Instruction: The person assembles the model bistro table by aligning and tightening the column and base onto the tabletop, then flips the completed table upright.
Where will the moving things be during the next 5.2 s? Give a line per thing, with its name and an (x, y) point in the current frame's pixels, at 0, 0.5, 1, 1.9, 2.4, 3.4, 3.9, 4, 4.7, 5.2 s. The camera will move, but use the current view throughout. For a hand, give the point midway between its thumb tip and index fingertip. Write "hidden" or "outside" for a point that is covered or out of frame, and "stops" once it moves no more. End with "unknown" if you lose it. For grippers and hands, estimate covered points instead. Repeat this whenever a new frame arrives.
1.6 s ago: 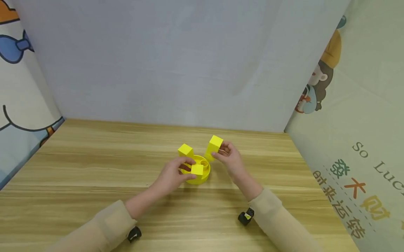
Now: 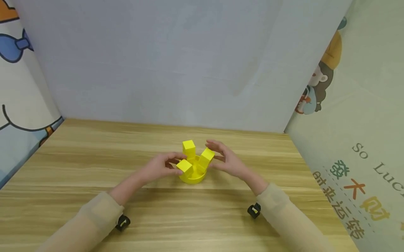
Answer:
right hand: (205, 151) (203, 152) (201, 156) (203, 159) (201, 161) (196, 154) (195, 151) (195, 151) (200, 152) (201, 152)

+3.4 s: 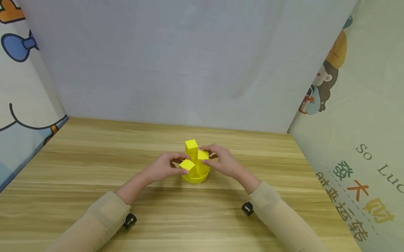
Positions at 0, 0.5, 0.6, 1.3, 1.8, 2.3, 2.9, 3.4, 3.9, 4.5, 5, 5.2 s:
yellow round tabletop with attached legs: (195, 171) (195, 170) (195, 170) (195, 170) (195, 171) (195, 170) (195, 171) (195, 171) (199, 164) (201, 159) (204, 160) (207, 159)
yellow square table leg: (203, 160) (203, 158) (203, 158) (207, 160) (207, 160) (208, 162) (208, 162) (208, 163) (212, 149) (212, 142) (216, 144) (219, 144)
left hand: (188, 163) (189, 163) (189, 163) (188, 163) (188, 162) (188, 163) (188, 163) (187, 163) (193, 151) (195, 140) (196, 140) (193, 144)
right hand: (199, 153) (197, 151) (197, 150) (202, 152) (203, 152) (207, 155) (207, 156) (214, 152) (218, 159) (212, 158) (213, 159) (217, 157)

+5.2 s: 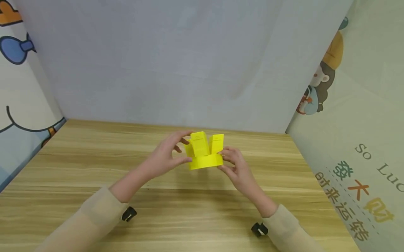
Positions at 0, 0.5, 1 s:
left hand: (192, 145) (192, 162) (193, 157)

